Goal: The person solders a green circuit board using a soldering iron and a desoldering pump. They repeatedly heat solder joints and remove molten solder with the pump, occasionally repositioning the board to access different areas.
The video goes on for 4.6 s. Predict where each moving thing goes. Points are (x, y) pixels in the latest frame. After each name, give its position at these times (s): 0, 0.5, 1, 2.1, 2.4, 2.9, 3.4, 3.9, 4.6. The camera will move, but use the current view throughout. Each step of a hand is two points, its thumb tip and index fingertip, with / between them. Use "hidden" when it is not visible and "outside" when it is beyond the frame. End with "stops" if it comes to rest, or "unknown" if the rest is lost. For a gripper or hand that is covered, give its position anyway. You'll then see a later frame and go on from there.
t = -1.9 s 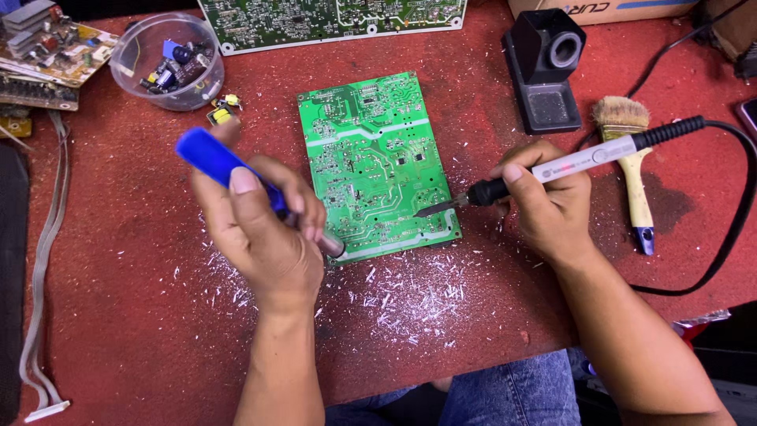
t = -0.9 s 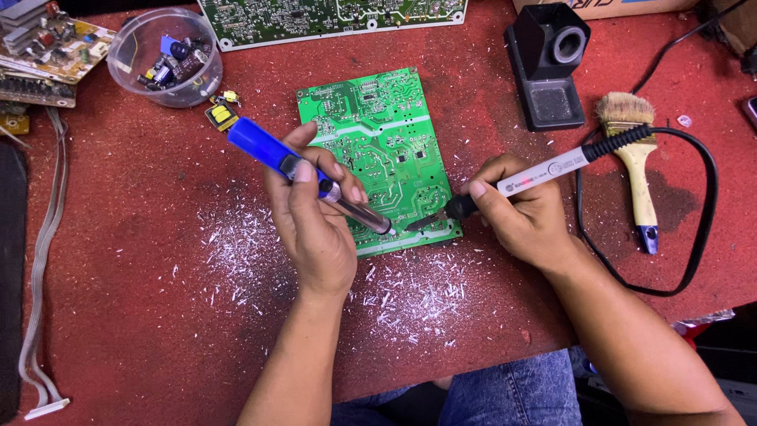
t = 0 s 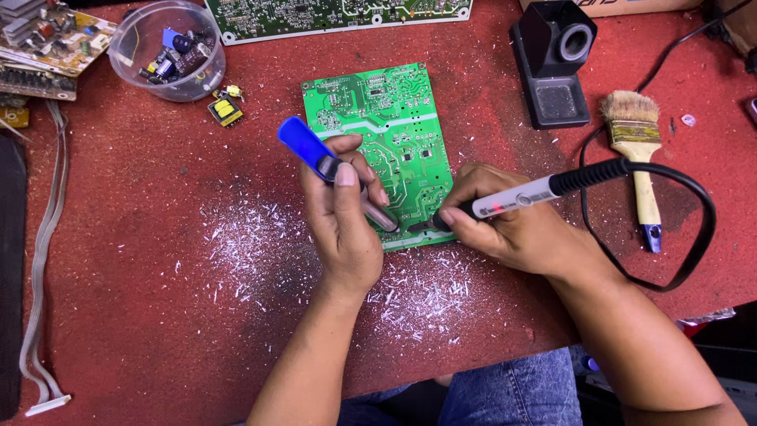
grey and black soldering iron: (511, 199) (507, 192) (529, 164) (548, 167) (544, 174) (539, 179) (532, 305) (515, 340) (512, 342)
blue and silver desoldering pump: (338, 176) (334, 170) (344, 171) (249, 181) (293, 181) (327, 181) (337, 181) (334, 178) (342, 177)
left hand: (346, 174)/(354, 143) (354, 160)/(336, 127) (364, 165)/(347, 128) (235, 160)/(212, 125) (273, 167)/(280, 131) (324, 170)/(336, 145) (344, 178)/(355, 148) (339, 173)/(351, 143) (349, 172)/(354, 144)
right hand: (445, 213)/(447, 211) (440, 207)/(442, 204) (465, 179)/(469, 185) (486, 172)/(487, 183) (481, 179)/(482, 188) (477, 184)/(478, 193) (452, 275)/(457, 255) (460, 300)/(462, 282) (459, 300)/(460, 284)

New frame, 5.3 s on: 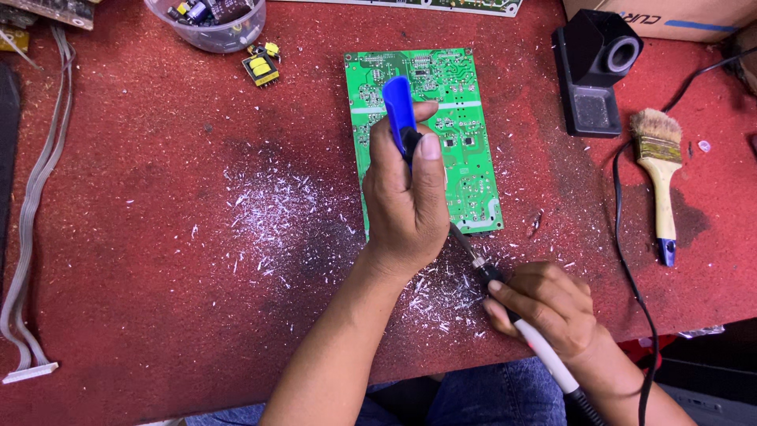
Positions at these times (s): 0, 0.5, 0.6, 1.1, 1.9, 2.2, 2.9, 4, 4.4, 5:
grey and black soldering iron: (538, 346) (552, 335) (554, 335) (583, 314) (602, 291) (641, 245) (568, 133) (588, 162) stops
blue and silver desoldering pump: (414, 149) (401, 146) (401, 148) (420, 153) (358, 167) (320, 136) (374, 152) (398, 157) stops
left hand: (426, 144)/(429, 112) (410, 139)/(421, 111) (409, 141)/(418, 113) (439, 154)/(437, 119) (343, 143)/(388, 174) (308, 107)/(276, 64) (358, 129)/(374, 97) (417, 151)/(413, 130) stops
right hand: (485, 299)/(493, 284) (498, 294)/(507, 282) (501, 292)/(509, 280) (537, 275)/(544, 267) (543, 271)/(552, 247) (617, 239)/(594, 225) (531, 134)/(514, 156) (537, 165)/(517, 177) stops

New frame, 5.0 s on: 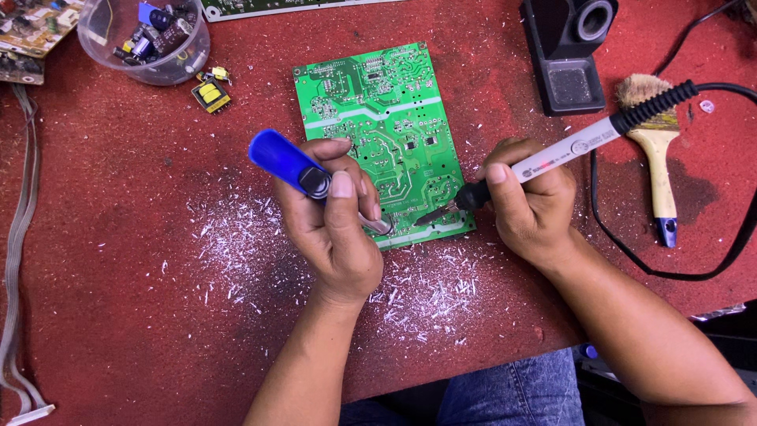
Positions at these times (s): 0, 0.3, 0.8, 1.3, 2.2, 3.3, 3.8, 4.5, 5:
grey and black soldering iron: (552, 156) (552, 155) (551, 156) (536, 179) (553, 217) (567, 205) (628, 198) (594, 192) (662, 190)
blue and silver desoldering pump: (321, 186) (320, 186) (322, 186) (331, 175) (317, 155) (341, 162) (500, 236) (272, 177) (374, 222)
left hand: (337, 179)/(338, 153) (337, 180)/(341, 153) (339, 180)/(343, 152) (361, 166)/(332, 133) (328, 142)/(312, 102) (361, 155)/(353, 120) (530, 243)/(538, 200) (256, 157)/(286, 132) (413, 226)/(403, 230)
right hand: (496, 166)/(483, 178) (496, 165)/(484, 174) (496, 165)/(483, 177) (461, 193)/(466, 202) (471, 225)/(472, 211) (495, 205)/(491, 203) (566, 175)/(560, 185) (527, 186)/(522, 190) (600, 158)/(589, 163)

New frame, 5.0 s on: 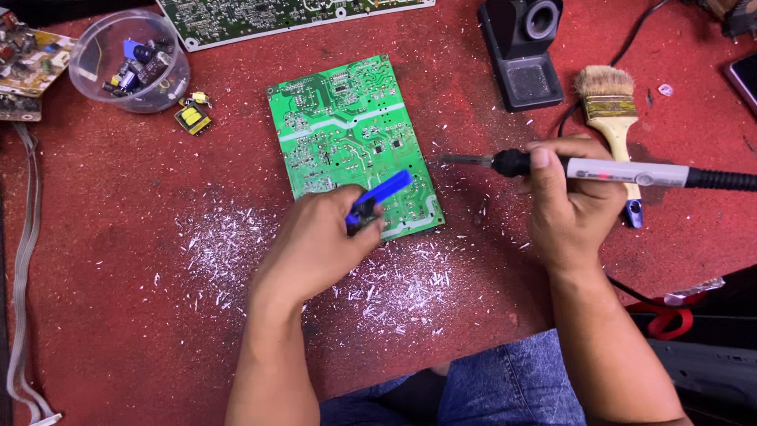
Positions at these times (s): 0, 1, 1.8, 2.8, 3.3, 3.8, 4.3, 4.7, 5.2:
grey and black soldering iron: (601, 170) (601, 175) (559, 170) (516, 182) (516, 182) (513, 190) (505, 187) stops
blue and silver desoldering pump: (343, 222) (336, 223) (292, 180) (276, 160) stops
left hand: (379, 224)/(371, 228) (374, 215)/(345, 224) (291, 168)/(322, 143) (283, 149)/(274, 121) stops
right hand: (543, 146)/(536, 151) (541, 148)/(537, 152) (496, 167)/(494, 169) (459, 183)/(459, 184) (459, 184)/(460, 182) (456, 191)/(456, 187) (442, 194)/(439, 189) stops

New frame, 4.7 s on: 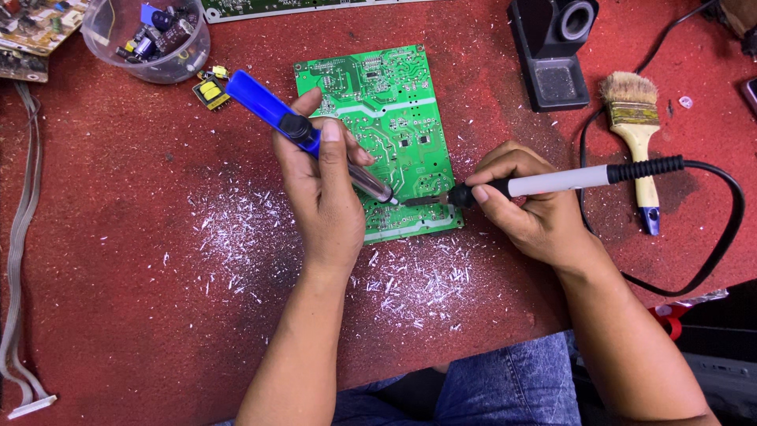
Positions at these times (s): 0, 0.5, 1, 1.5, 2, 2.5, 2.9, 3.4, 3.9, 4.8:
small green circuit board: (378, 144) (378, 144) (378, 144) (378, 144) (378, 144) (391, 121) (387, 114) (383, 117) (390, 111) (378, 124)
grey and black soldering iron: (544, 183) (544, 182) (553, 178) (598, 177) (542, 201) (504, 188) (488, 179) (487, 165) (504, 157) (498, 183)
blue and silver desoldering pump: (312, 140) (314, 141) (325, 144) (393, 159) (330, 215) (358, 184) (347, 199) (348, 201) (334, 193) (417, 245)
left hand: (327, 128)/(315, 99) (330, 128)/(317, 98) (344, 134)/(327, 99) (419, 170)/(415, 139) (397, 256)/(365, 143) (416, 198)/(398, 108) (404, 168)/(389, 119) (388, 170)/(384, 134) (408, 161)/(353, 138) (391, 186)/(411, 186)
right hand: (476, 190)/(471, 183) (476, 190)/(471, 183) (488, 180)/(484, 174) (534, 165)/(527, 162) (495, 180)/(503, 162) (439, 204)/(497, 134) (443, 174)/(479, 119) (437, 173)/(476, 108) (439, 162)/(501, 98) (444, 185)/(486, 128)

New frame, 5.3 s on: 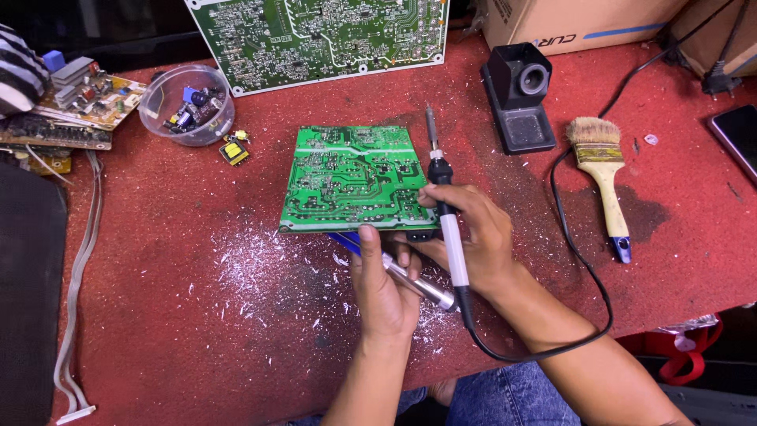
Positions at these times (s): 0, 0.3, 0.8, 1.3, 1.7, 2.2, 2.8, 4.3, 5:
small green circuit board: (358, 176) (375, 187) (371, 195) (365, 194) (359, 196) (355, 209) (350, 234) (343, 216) (344, 214)
grey and black soldering iron: (452, 235) (497, 230) (505, 242) (496, 258) (487, 266) (478, 280) (464, 285) (493, 208) (491, 211)
blue and silver desoldering pump: (388, 266) (372, 263) (351, 250) (346, 244) (349, 253) (368, 294) (379, 339) (376, 325) (386, 327)
left hand: (365, 226)/(385, 227) (384, 237)/(354, 223) (425, 231)/(285, 200) (410, 240)/(297, 196) (404, 245)/(300, 199) (387, 258)/(361, 244) (381, 291)/(361, 285) (375, 283)/(370, 297) (383, 279)/(373, 292)
right hand: (407, 235)/(430, 191) (432, 223)/(479, 175) (430, 238)/(480, 191) (433, 252)/(469, 210) (424, 259)/(456, 221) (423, 274)/(442, 231) (429, 293)/(424, 244) (443, 218)/(434, 217) (446, 209)/(437, 216)

